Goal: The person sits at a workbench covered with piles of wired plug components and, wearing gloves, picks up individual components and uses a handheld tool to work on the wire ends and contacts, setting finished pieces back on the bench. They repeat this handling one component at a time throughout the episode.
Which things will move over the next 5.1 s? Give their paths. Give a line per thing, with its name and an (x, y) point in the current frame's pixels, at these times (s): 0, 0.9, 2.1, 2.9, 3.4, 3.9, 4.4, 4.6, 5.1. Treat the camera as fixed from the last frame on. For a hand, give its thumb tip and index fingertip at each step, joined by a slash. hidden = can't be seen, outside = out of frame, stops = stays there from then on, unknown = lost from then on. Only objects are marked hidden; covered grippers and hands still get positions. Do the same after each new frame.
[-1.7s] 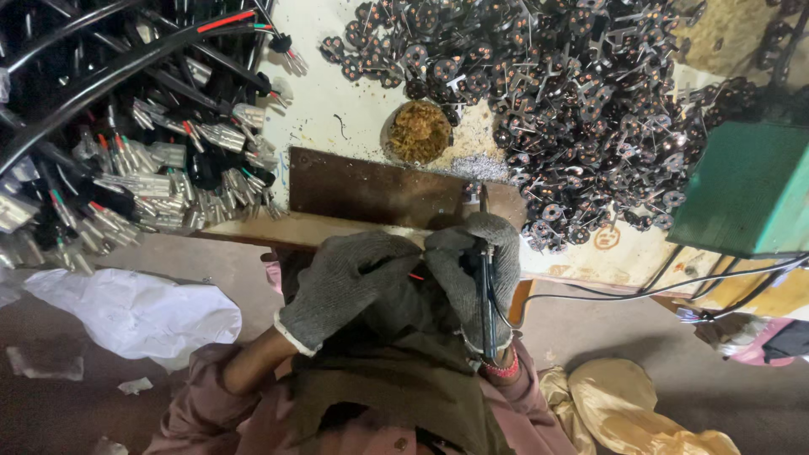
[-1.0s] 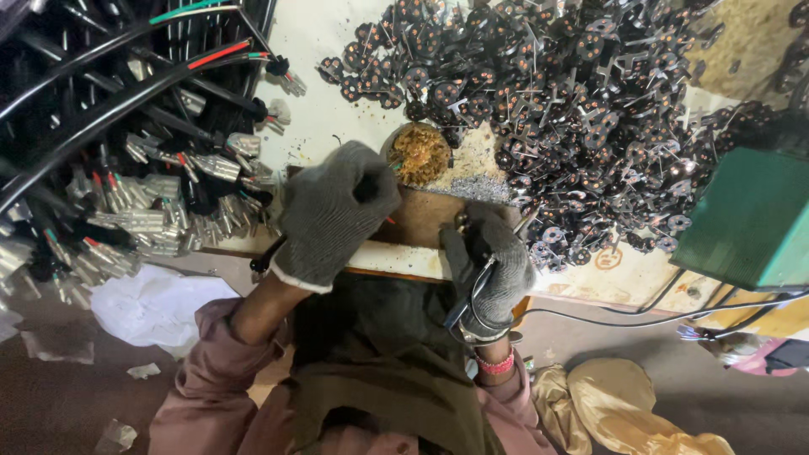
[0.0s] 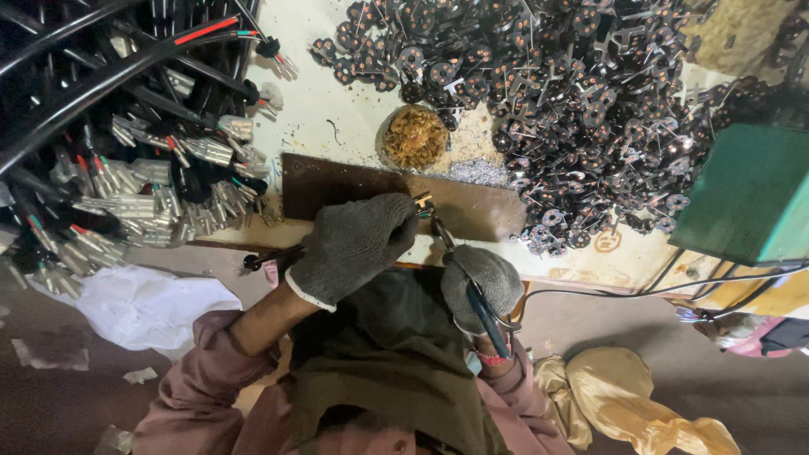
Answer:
soldering iron: (470, 286) (464, 279) (461, 279) (488, 271) (433, 281) (475, 272) (489, 274) (500, 270) (455, 269)
black cable with red and green wires: (293, 253) (297, 246) (299, 246) (299, 243) (304, 259) (412, 241) (405, 220) (380, 141) (403, 248)
small round black contact plate: (423, 202) (423, 198) (422, 201) (417, 214) (417, 205) (407, 199) (398, 192) (360, 104) (406, 218)
left hand: (413, 224)/(403, 219) (416, 224)/(412, 213) (415, 228)/(414, 219) (411, 234)/(412, 218) (415, 219)/(400, 212) (404, 245)/(409, 228) (401, 222)/(399, 216) (375, 148)/(368, 146) (399, 249)/(395, 241)
right hand: (450, 270)/(457, 258) (438, 265)/(448, 248) (440, 265)/(453, 254) (470, 234)/(477, 226) (406, 272)/(419, 254) (422, 253)/(464, 230) (450, 235)/(492, 233) (464, 238)/(499, 230) (419, 250)/(438, 235)

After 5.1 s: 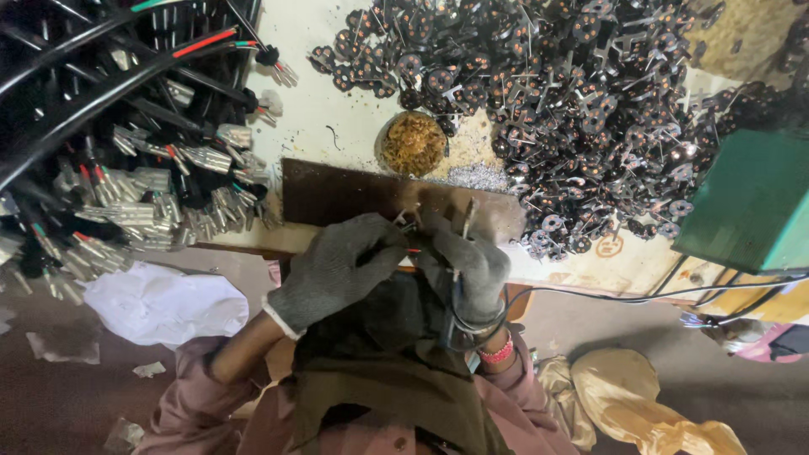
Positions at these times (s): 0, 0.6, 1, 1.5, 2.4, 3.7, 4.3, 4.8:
soldering iron: (456, 272) (461, 261) (462, 255) (477, 267) (459, 288) (457, 287) (455, 284) (453, 293)
black cable with red and green wires: (404, 250) (297, 261) (295, 261) (298, 253) stops
left hand: (400, 251)/(396, 243) (409, 227)/(408, 215) (410, 225)/(409, 211) (411, 221)/(406, 208) (414, 230)/(413, 214) (414, 233)/(408, 218) (418, 224)/(412, 218) (414, 238)/(413, 223)
right hand: (422, 251)/(441, 237) (427, 231)/(444, 217) (422, 224)/(436, 208) (449, 243)/(450, 219) (434, 273)/(448, 259) stops

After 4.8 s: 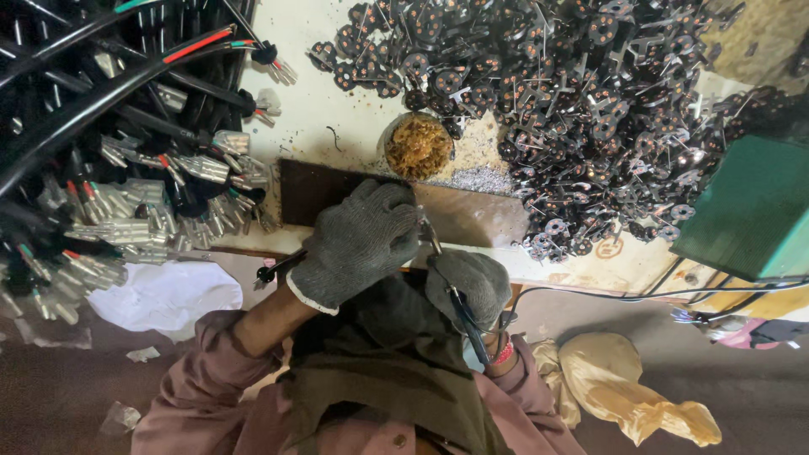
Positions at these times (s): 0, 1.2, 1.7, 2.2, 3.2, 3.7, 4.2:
soldering iron: (451, 291) (513, 258) (473, 261) (451, 255) (453, 253) (503, 259) (497, 245)
black cable with red and green wires: (298, 255) (277, 249) (276, 250) (276, 248) (406, 224) hidden hidden
black cable with red and green wires: (89, 97) (89, 97) (89, 97) (89, 97) (89, 97) (89, 97) (114, 78)
small round black contact plate: hidden (396, 201) (397, 201) (399, 197) (420, 218) hidden hidden
small round black contact plate: hidden (474, 211) (458, 203) (440, 194) stops
left hand: (414, 236)/(413, 220) (388, 209)/(382, 205) (386, 210)/(376, 207) (386, 206)/(373, 207) (385, 244)/(390, 216) unknown
right hand: (434, 266)/(443, 260) (480, 216)/(489, 222) (457, 220)/(464, 211) (442, 222)/(441, 216) (433, 230)/(443, 221) (482, 213)/(501, 209) (477, 214)/(491, 203)

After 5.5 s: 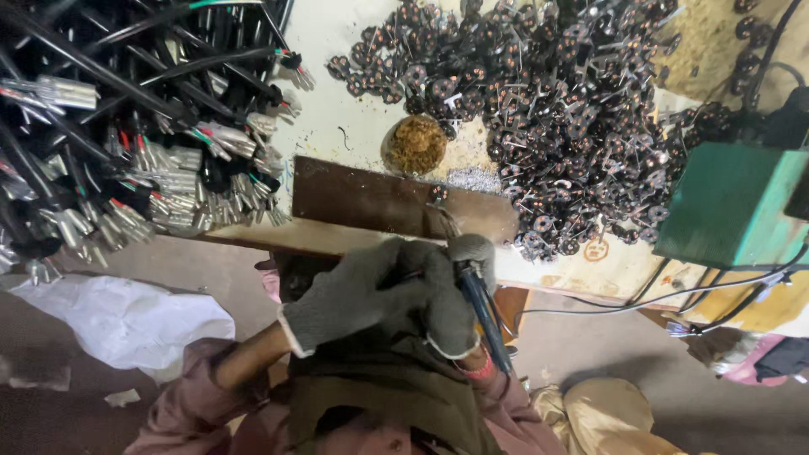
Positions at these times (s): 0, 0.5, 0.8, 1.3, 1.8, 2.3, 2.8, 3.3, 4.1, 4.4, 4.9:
soldering iron: (471, 284) (481, 276) (472, 272) (476, 275) (483, 274) (456, 268) (467, 267) (465, 291) (461, 289) (458, 289) (457, 295)
black cable with red and green wires: (404, 274) (400, 254) (403, 247) (408, 278) (414, 273) (283, 242) (290, 259) (295, 257) (301, 249) stops
small round black contact plate: (437, 196) (437, 196) (437, 196) (437, 196) (437, 196) (430, 224) (418, 215) (416, 214) (418, 210) (419, 211) (418, 217)
left hand: (406, 288)/(407, 273) (396, 263)/(398, 247) (397, 254)/(400, 242) (405, 265)/(407, 257) (414, 259)/(413, 254) (387, 177)/(379, 175) (403, 231)/(395, 224) (408, 233)/(399, 227) (415, 229)/(413, 220) (415, 230)/(410, 225) (413, 238)/(407, 235)
right hand: (458, 244)/(457, 249) (439, 246)/(467, 234) (426, 251)/(455, 234) (429, 255)/(463, 233) (433, 257)/(471, 235) (421, 238)/(456, 229) (426, 256)/(454, 230) (445, 279)/(454, 261) (436, 273)/(449, 259) (439, 276)/(449, 262) (436, 276)/(448, 266)

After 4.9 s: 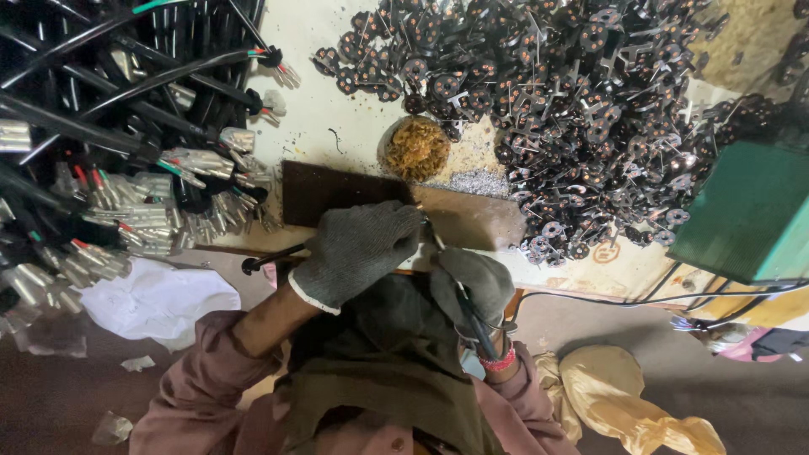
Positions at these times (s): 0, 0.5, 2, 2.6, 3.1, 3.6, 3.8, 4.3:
soldering iron: (459, 291) (455, 285) (529, 307) (500, 273) (487, 265) (460, 291) (461, 292) (530, 314)
small round black contact plate: (420, 210) (419, 206) (415, 214) (423, 223) stops
right hand: (437, 270)/(450, 262) (434, 265)/(449, 257) (509, 284)/(514, 265) (480, 243)/(487, 234) (470, 246)/(480, 230) (439, 276)/(450, 261) (438, 272)/(448, 259) (525, 286)/(514, 269)

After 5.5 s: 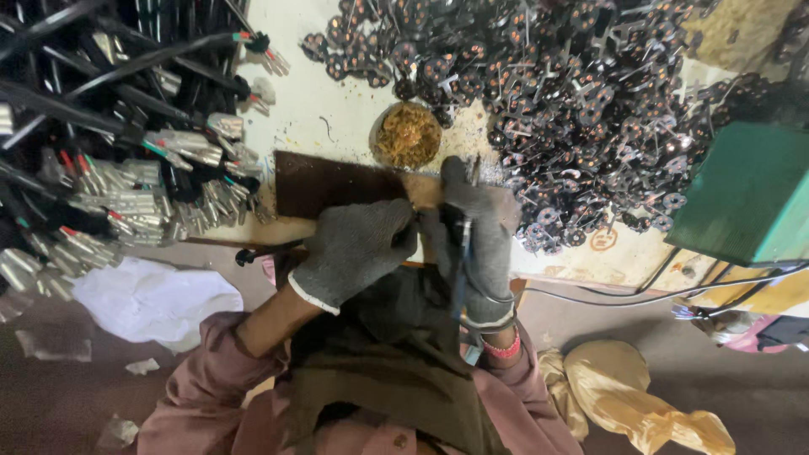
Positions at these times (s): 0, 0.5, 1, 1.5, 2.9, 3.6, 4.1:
soldering iron: (464, 240) (481, 247) (454, 278) (473, 262) (450, 257) stops
black cable with red and green wires: (296, 244) (295, 245) (298, 255) (404, 228) (284, 261) (287, 257) (287, 251)
small round black contact plate: (416, 216) (419, 212) (418, 203) (405, 192) (414, 217) stops
left hand: (413, 237)/(401, 227) (414, 223)/(403, 217) (414, 217)/(397, 213) (399, 238)/(400, 227) (391, 231)/(395, 214) (403, 223)/(399, 216) (406, 219)/(397, 213)
right hand: (433, 219)/(452, 204) (437, 221)/(465, 211) (423, 257)/(439, 242) (424, 240)/(463, 222) (414, 228)/(438, 218) (412, 234)/(430, 213) (417, 232)/(431, 211)

